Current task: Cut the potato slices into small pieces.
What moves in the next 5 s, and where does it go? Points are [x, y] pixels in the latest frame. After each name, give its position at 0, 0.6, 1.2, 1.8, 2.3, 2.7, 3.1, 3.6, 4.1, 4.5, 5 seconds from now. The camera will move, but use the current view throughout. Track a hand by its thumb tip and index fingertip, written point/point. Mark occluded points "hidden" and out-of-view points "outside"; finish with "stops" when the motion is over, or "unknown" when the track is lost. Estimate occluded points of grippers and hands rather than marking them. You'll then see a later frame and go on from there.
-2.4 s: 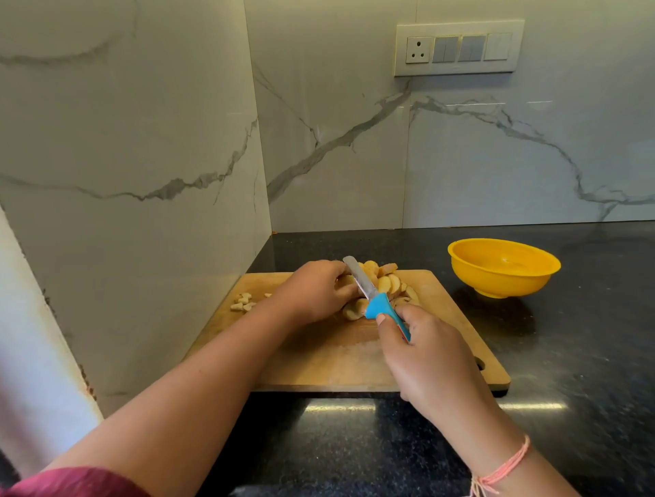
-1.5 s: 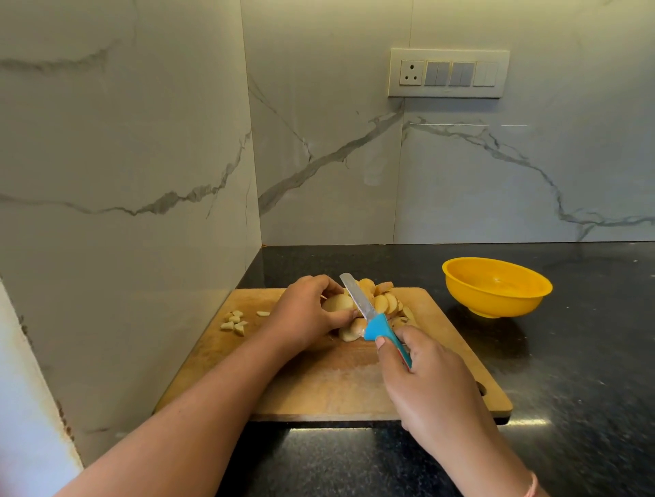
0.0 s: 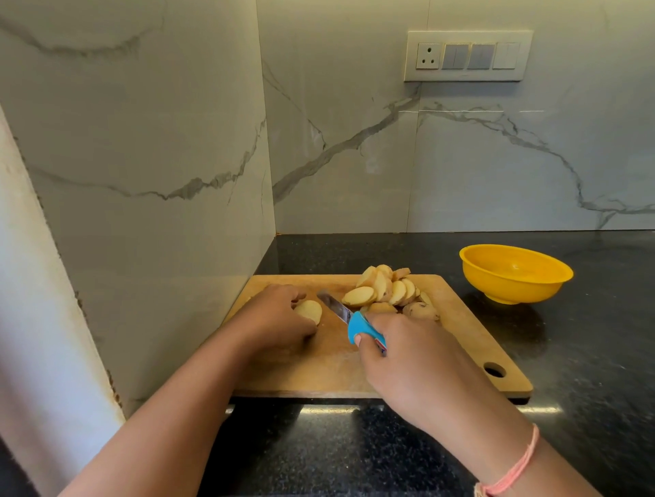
knife with blue handle: [358, 325] [338, 311] [361, 343] [330, 318] [347, 348] [341, 326] [320, 320] [341, 350] [344, 291] [317, 270] [297, 268]
left hand: [316, 320]/[310, 286] [316, 316]/[303, 294] [310, 316]/[300, 295] [303, 315]/[300, 296] [306, 314]/[300, 296] [295, 312]/[293, 287] [296, 313]/[292, 290] [296, 311]/[295, 294] [302, 313]/[308, 287] [304, 314]/[307, 286] [323, 316]/[303, 296]
right hand: [351, 316]/[350, 301] [331, 315]/[339, 322] [349, 348]/[352, 326] [323, 325]/[332, 329] [334, 363]/[337, 353] [331, 323]/[334, 306] [312, 328]/[326, 335] [331, 366]/[334, 352] [344, 290]/[347, 303] [322, 276]/[325, 286] [303, 263]/[305, 284]

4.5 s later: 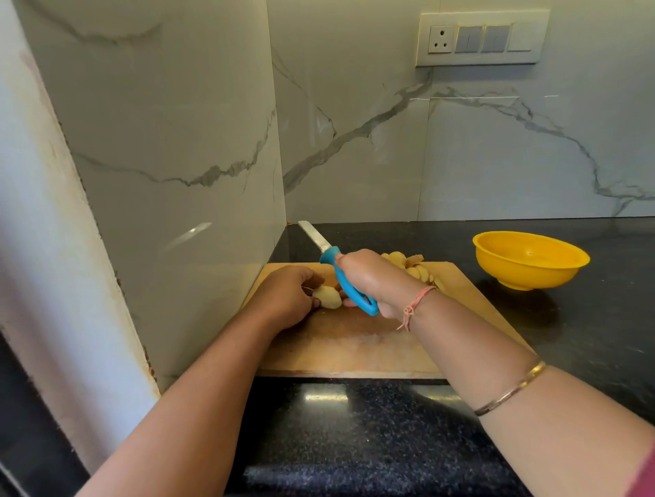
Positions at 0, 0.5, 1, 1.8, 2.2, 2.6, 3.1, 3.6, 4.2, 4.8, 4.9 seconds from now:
knife with blue handle: [332, 256] [312, 255] [335, 259] [360, 269] [361, 303] [359, 303] [367, 304] [346, 295] [375, 320] [339, 301] [336, 299]
left hand: [319, 300]/[321, 273] [338, 301]/[317, 283] [331, 300]/[320, 276] [330, 297]/[317, 283] [327, 295]/[319, 288] [326, 292]/[317, 285] [327, 295]/[314, 274] [326, 297]/[312, 277] [326, 298]/[310, 278] [313, 296]/[305, 274] [314, 295]/[305, 274]
right hand: [337, 262]/[339, 273] [318, 250]/[319, 270] [340, 264]/[345, 278] [361, 264]/[360, 265] [359, 300]/[358, 287] [358, 309]/[352, 301] [358, 301]/[357, 276] [347, 298]/[345, 288] [368, 316]/[362, 294] [336, 306]/[339, 309] [333, 306]/[340, 311]

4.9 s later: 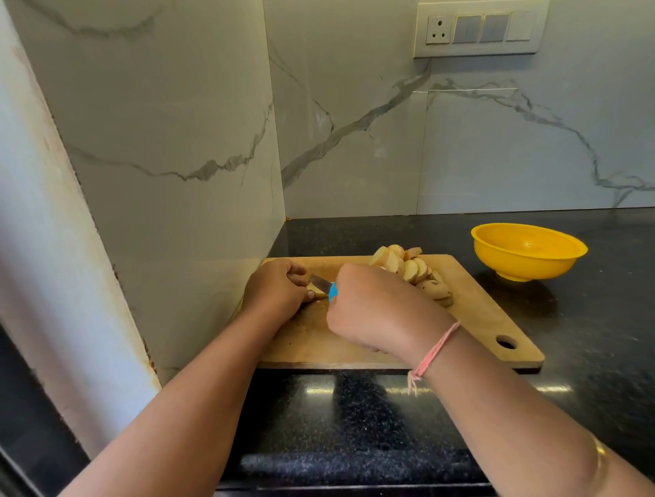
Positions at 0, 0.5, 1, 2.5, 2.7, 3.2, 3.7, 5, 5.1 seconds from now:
knife with blue handle: [334, 292] [354, 323] [388, 287] [388, 292] [389, 292] [390, 292] [390, 292] [405, 281] [405, 282]
round potato slice: [316, 291] [323, 289] [326, 288] [325, 286] [333, 287] hidden hidden hidden hidden
left hand: [313, 289]/[304, 268] [312, 288]/[304, 270] [338, 286]/[334, 269] [295, 253]/[303, 243] [346, 283]/[349, 275] [293, 255]/[300, 254] [289, 277]/[298, 270] [367, 260]/[365, 250] [365, 252]/[362, 245]
right hand: [331, 299]/[339, 303] [348, 333]/[344, 314] [388, 286]/[383, 269] [390, 287]/[384, 278] [391, 284]/[388, 271] [393, 284]/[388, 273] [391, 287]/[386, 276] [406, 280]/[401, 278] [407, 279]/[401, 280]

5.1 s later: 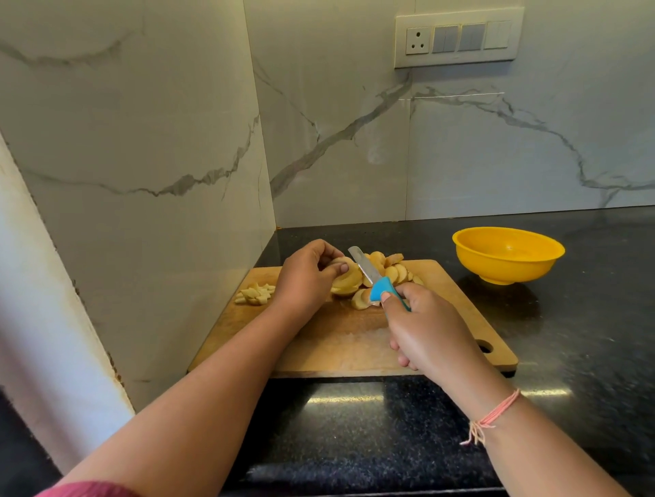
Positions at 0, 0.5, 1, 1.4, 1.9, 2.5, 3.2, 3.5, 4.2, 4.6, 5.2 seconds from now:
knife with blue handle: [382, 288] [378, 290] [352, 310] [338, 308] [343, 336] [320, 308] [336, 324] [317, 314] [344, 302] [331, 280] [309, 261]
oval potato slice: [345, 272] [314, 287] [305, 302] [306, 302] [307, 302] [302, 304] stops
left hand: [345, 260]/[342, 253] [315, 275]/[306, 264] [302, 303]/[305, 278] [307, 299]/[302, 283] [304, 296]/[302, 287] [290, 299]/[295, 280] [292, 298]/[293, 284] [287, 296]/[290, 282] [285, 292]/[293, 280] [287, 297]/[304, 278] [296, 299]/[299, 279]
right hand: [382, 286]/[380, 286] [378, 289]/[375, 290] [345, 304]/[344, 288] [335, 308]/[335, 306] [330, 343]/[330, 333] [314, 313]/[321, 313] [323, 324]/[323, 315] [311, 317]/[314, 314] [332, 297]/[342, 297] [330, 277]/[337, 286] [310, 265]/[317, 274]

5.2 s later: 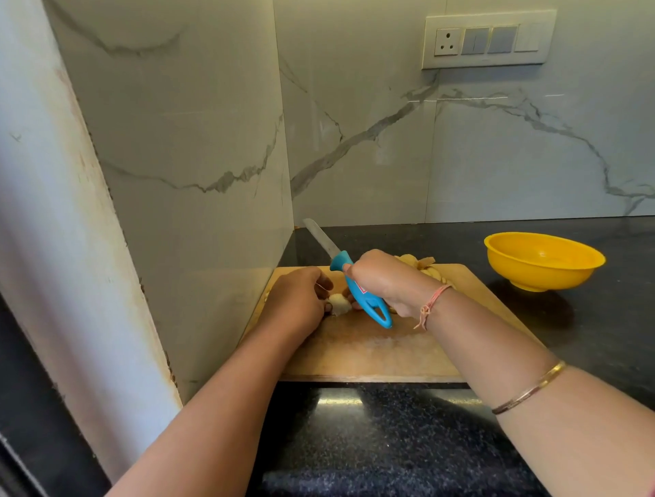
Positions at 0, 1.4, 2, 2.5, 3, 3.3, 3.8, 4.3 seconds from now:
knife with blue handle: [342, 262] [367, 259] [374, 319] [372, 329] [393, 313] [374, 321] [358, 311] [378, 344]
left hand: [328, 300]/[329, 280] [339, 306]/[330, 295] [341, 307]/[331, 289] [341, 306]/[331, 291] [334, 308]/[330, 292] [330, 307]/[329, 292] [333, 303]/[330, 291] [333, 302]/[331, 297]
right hand: [343, 267]/[349, 276] [367, 256]/[371, 271] [371, 321]/[370, 311] [367, 335]/[384, 345] [383, 312]/[377, 297] [369, 315]/[368, 301] [351, 318]/[367, 328] [374, 346]/[384, 355]

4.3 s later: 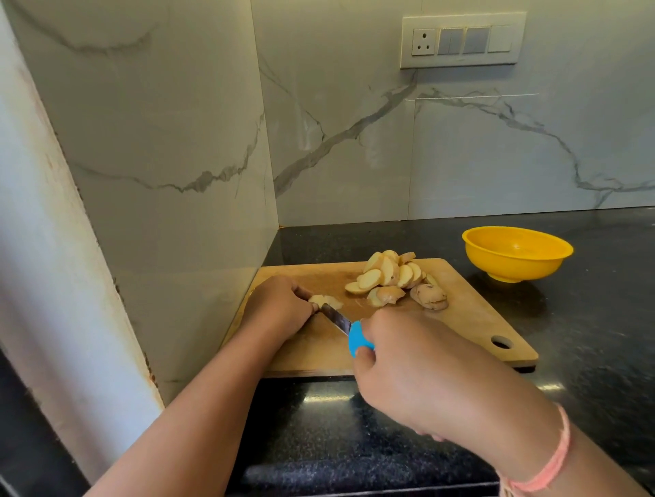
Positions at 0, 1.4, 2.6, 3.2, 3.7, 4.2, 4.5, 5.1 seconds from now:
knife with blue handle: [358, 337] [346, 261] [357, 241] [358, 236] [359, 235] [361, 232] [378, 218] [394, 217]
oval potato slice: [325, 302] [328, 303] [321, 298] [313, 295] [321, 295] hidden hidden hidden
left hand: [317, 299]/[315, 294] [314, 288]/[317, 286] [304, 292]/[317, 286] [300, 289]/[315, 282] [307, 290]/[320, 283] [345, 290]/[343, 291] [304, 285]/[302, 288] [379, 277]/[370, 253]
right hand: [355, 339]/[365, 347] [351, 257]/[346, 260] [351, 265]/[356, 247] [353, 261]/[359, 242] [353, 258]/[359, 240] [355, 255]/[361, 237] [372, 240]/[378, 226] [384, 235]/[391, 224]

